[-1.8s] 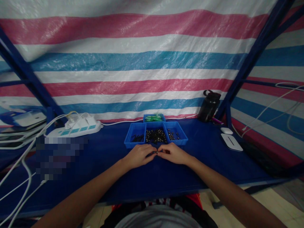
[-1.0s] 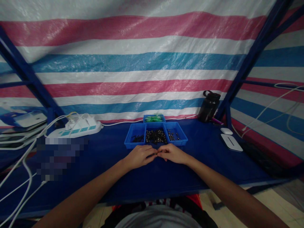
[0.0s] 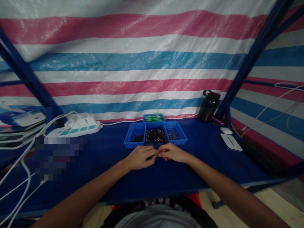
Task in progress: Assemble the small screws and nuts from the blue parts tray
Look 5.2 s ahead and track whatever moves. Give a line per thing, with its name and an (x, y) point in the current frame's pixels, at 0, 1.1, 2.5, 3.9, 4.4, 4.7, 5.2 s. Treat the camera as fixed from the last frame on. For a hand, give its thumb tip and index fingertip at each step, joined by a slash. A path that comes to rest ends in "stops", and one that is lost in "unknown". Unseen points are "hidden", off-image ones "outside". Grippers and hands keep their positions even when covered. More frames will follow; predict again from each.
left hand: (155, 156)/(157, 157) (155, 152)/(158, 152) stops

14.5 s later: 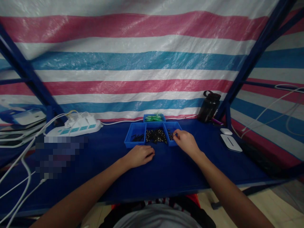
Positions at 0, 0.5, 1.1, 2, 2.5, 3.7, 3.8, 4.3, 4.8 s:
left hand: (153, 155)/(153, 156) (153, 156)/(153, 157) (153, 156)/(149, 158) (151, 153)/(154, 146) (151, 154)/(153, 154) (153, 157)/(153, 155) (153, 156)/(153, 155) (155, 158)/(158, 154) (153, 156)/(153, 156)
right hand: (175, 136)/(175, 135) (168, 142)/(164, 141) (158, 152)/(156, 145) (159, 152)/(157, 148) (159, 154)/(156, 151) (161, 155)/(159, 154) stops

